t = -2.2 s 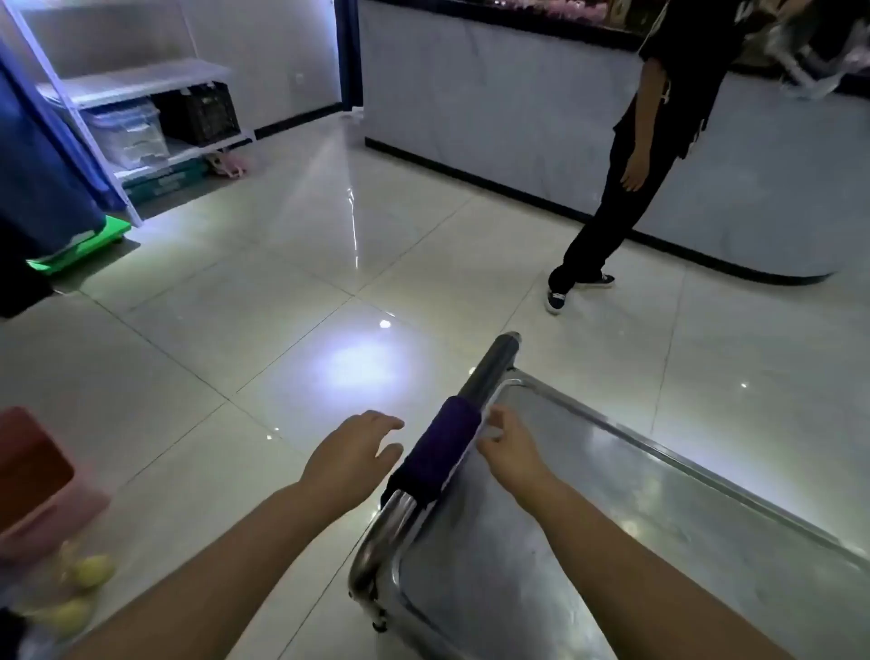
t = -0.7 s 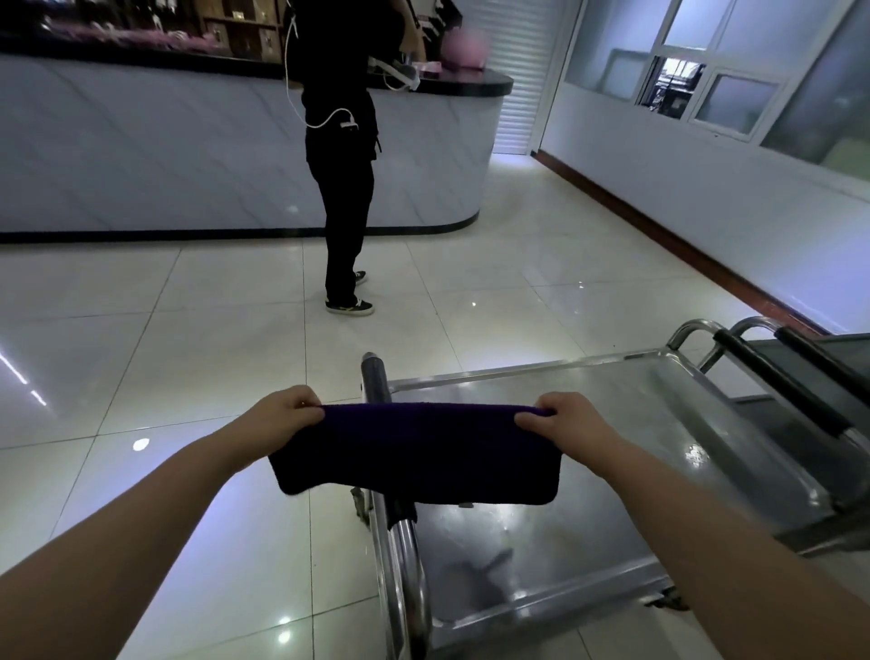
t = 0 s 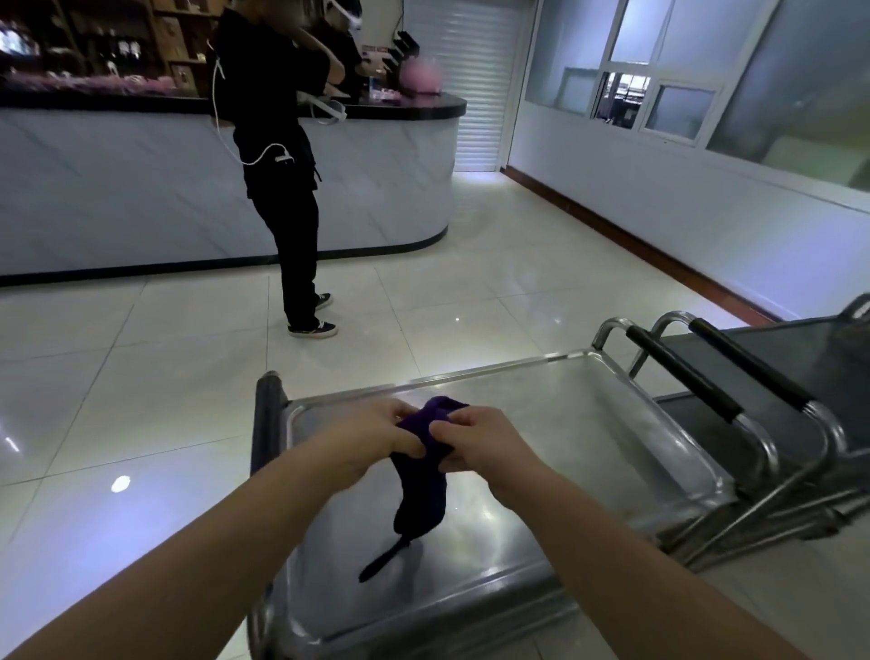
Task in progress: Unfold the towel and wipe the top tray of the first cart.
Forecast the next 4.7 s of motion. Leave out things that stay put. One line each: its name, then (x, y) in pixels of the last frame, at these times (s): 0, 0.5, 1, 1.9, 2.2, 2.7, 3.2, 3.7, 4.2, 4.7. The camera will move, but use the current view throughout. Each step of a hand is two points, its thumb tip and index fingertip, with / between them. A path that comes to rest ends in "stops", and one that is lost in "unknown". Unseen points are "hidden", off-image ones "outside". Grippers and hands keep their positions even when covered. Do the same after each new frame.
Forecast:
purple towel: (423, 469) (500, 517) (451, 585) (353, 589) (344, 581) (330, 474) (323, 420) (346, 466) (368, 559) (384, 496)
left hand: (422, 458)/(428, 427) (484, 488)/(502, 473) (389, 638)/(391, 622) (270, 470)/(251, 446) (272, 471)/(246, 436) (274, 467)/(244, 428) (272, 464)/(241, 427) (272, 464)/(245, 435) (270, 472)/(250, 439) (276, 474)/(253, 432)
right hand: (433, 430)/(427, 432) (546, 499)/(541, 478) (458, 519)/(457, 515) (318, 611)/(312, 579) (304, 608)/(296, 568) (295, 492)/(285, 464) (293, 432)/(283, 409) (313, 476)/(313, 444) (330, 577)/(330, 538) (352, 506)/(348, 472)

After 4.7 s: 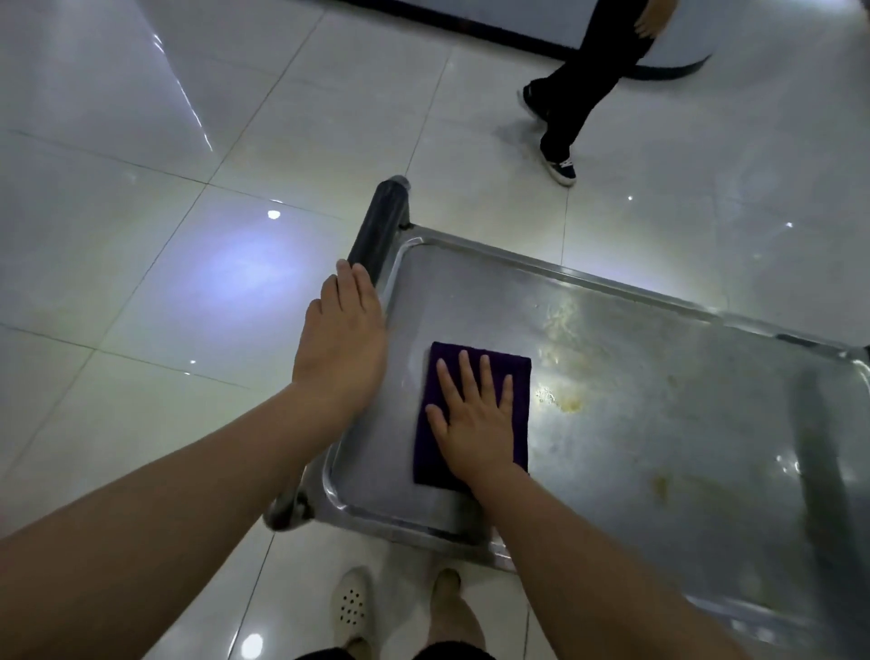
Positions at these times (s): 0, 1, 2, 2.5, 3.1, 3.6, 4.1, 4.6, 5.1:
purple towel: (474, 416) (518, 314) (524, 520) (551, 424) (572, 307) (591, 354) (587, 475) (613, 501) (643, 373)
left hand: (362, 328)/(353, 261) (380, 368)/(372, 322) (430, 431)/(440, 390) (461, 472)/(482, 384) (468, 454)/(482, 371) (468, 464)/(481, 375) (467, 470)/(486, 377) (553, 451)/(560, 398) (555, 461)/(563, 393)
right hand: (434, 404)/(446, 359) (483, 303)/(493, 268) (478, 517)/(489, 465) (510, 416)/(514, 371) (539, 298)/(541, 263) (556, 340)/(568, 305) (547, 462)/(556, 419) (570, 489)/(577, 443) (611, 362)/(606, 322)

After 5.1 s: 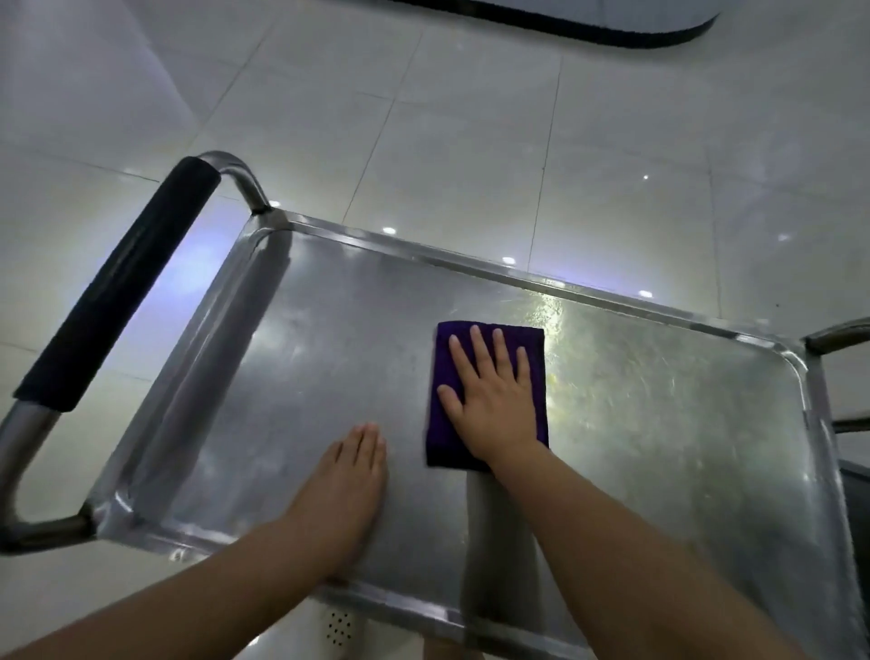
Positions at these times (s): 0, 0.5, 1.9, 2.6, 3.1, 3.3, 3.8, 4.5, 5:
purple towel: (488, 396) (512, 331) (532, 588) (568, 347) (623, 360) (617, 392) (610, 566) (658, 580) (665, 385)
left hand: (361, 505)/(383, 422) (367, 509)/(381, 420) (447, 573)/(474, 455) (459, 511)/(477, 439) (461, 539)/(484, 442) (453, 554)/(476, 447) (444, 574)/(477, 456) (562, 583)/(586, 477) (557, 580)/(581, 469)
right hand: (444, 384)/(455, 334) (474, 321)/(484, 279) (482, 571)/(503, 507) (528, 338)/(536, 295) (584, 345)/(595, 302) (577, 378)/(591, 333) (561, 552)/(577, 494) (609, 566)/(619, 502) (624, 374)/(631, 329)

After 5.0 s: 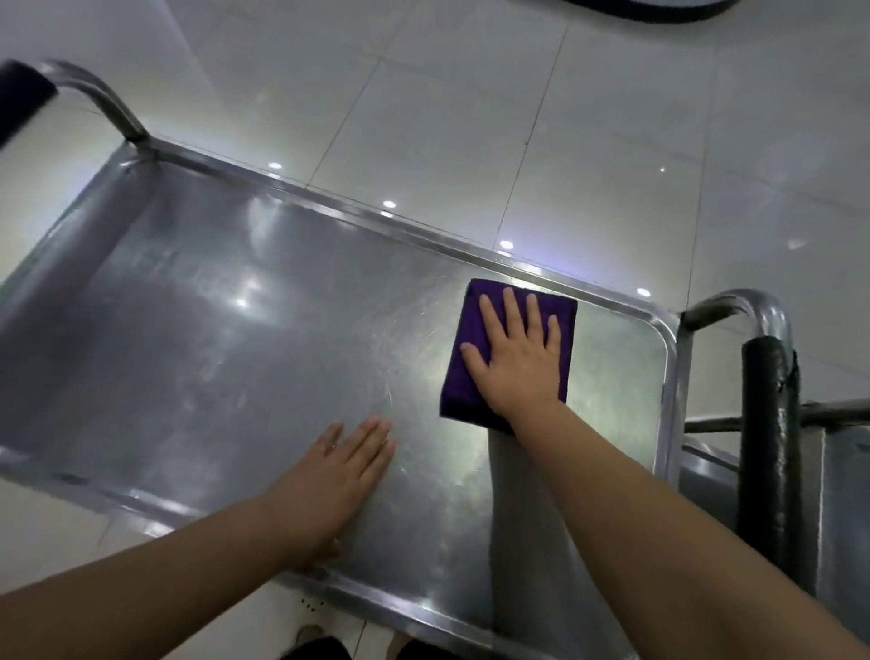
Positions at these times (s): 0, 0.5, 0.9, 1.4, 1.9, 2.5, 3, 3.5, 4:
purple towel: (510, 355) (535, 371) (505, 527) (506, 640) (558, 429) (612, 380) (572, 581) (593, 568) (632, 382)
left hand: (350, 537)/(393, 430) (349, 535)/(392, 432) (351, 546)/(396, 440) (348, 572)/(401, 459) (358, 538)/(402, 431) (364, 537)/(405, 429) (411, 560)/(411, 432) (413, 558)/(430, 437) (414, 545)/(433, 433)
right hand: (466, 340)/(487, 295) (493, 357)/(516, 312) (460, 510)/(490, 454) (454, 620)/(491, 552) (514, 412)/(541, 362) (573, 358)/(604, 318) (531, 550)/(571, 501) (553, 538)/(597, 483) (596, 354)/(635, 324)

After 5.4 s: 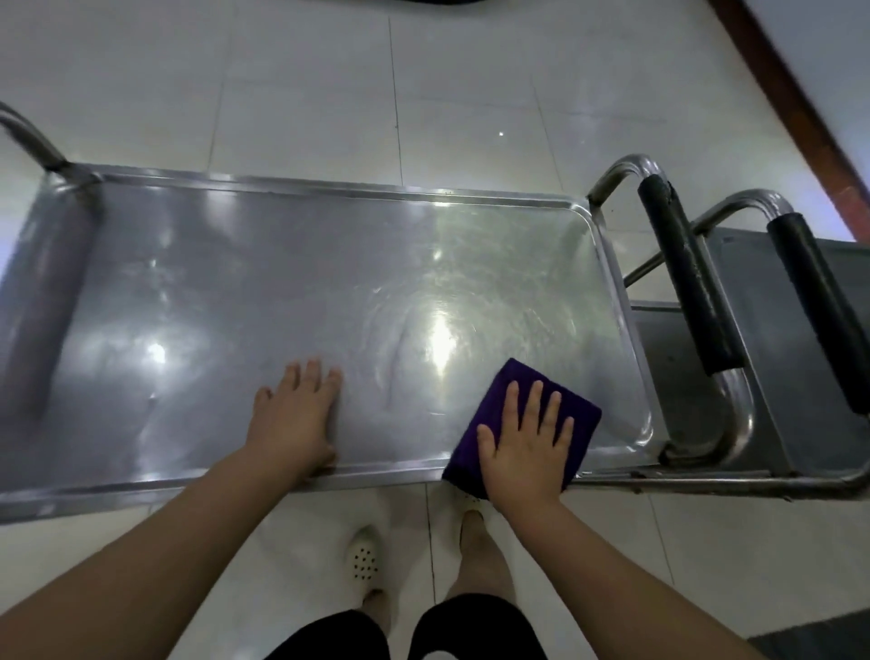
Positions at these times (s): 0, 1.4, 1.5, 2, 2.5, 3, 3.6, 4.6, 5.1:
purple towel: (523, 431) (560, 416) (518, 411) (414, 398) (576, 367) (504, 345) (454, 322) (452, 295) (505, 278)
left hand: (339, 447)/(337, 360) (340, 448)/(336, 359) (340, 448)/(336, 359) (341, 445)/(335, 356) (339, 445)/(337, 354) (339, 441)/(335, 352) (346, 422)/(339, 351) (357, 338)/(356, 271) (365, 336)/(364, 268)
right hand: (486, 423)/(519, 390) (518, 397)/(554, 357) (473, 393)/(504, 348) (368, 404)/(372, 346) (537, 357)/(555, 313) (453, 329)/(498, 291) (424, 322)/(417, 278) (416, 283)/(424, 244) (479, 267)/(477, 236)

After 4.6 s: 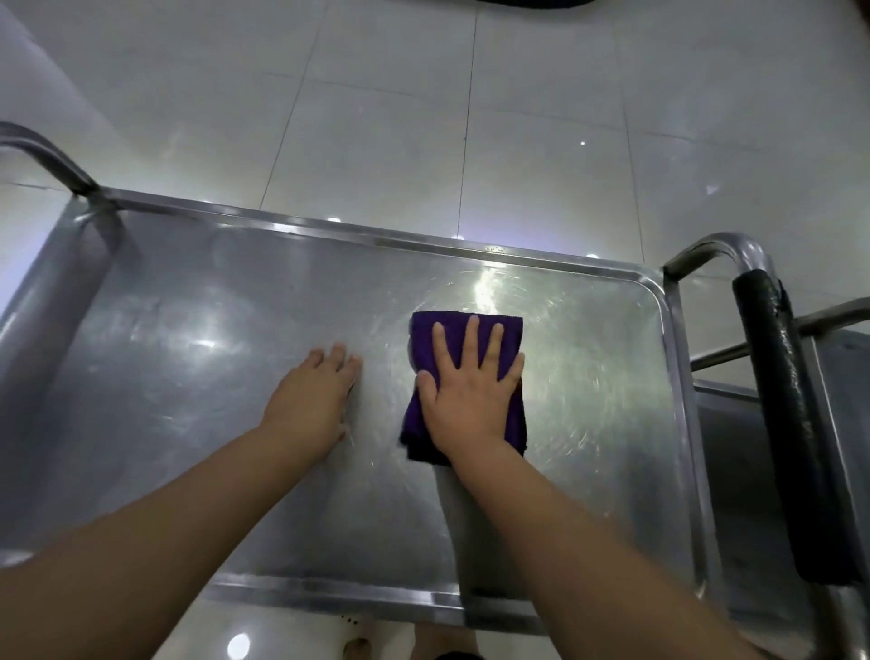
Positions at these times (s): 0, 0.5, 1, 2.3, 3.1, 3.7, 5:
purple towel: (466, 386) (537, 371) (598, 344) (623, 287) (371, 251) (290, 248) (190, 275)
left hand: (347, 422)/(359, 342) (355, 423)/(369, 339) (356, 417)/(367, 334) (360, 405)/(358, 318) (276, 390)/(297, 345) outside outside
right hand: (425, 367)/(443, 319) (506, 355)/(511, 313) (570, 321)/(598, 288) (593, 263)/(613, 240) (329, 228)/(356, 197) (250, 224)/(285, 194) (138, 263)/(162, 218)

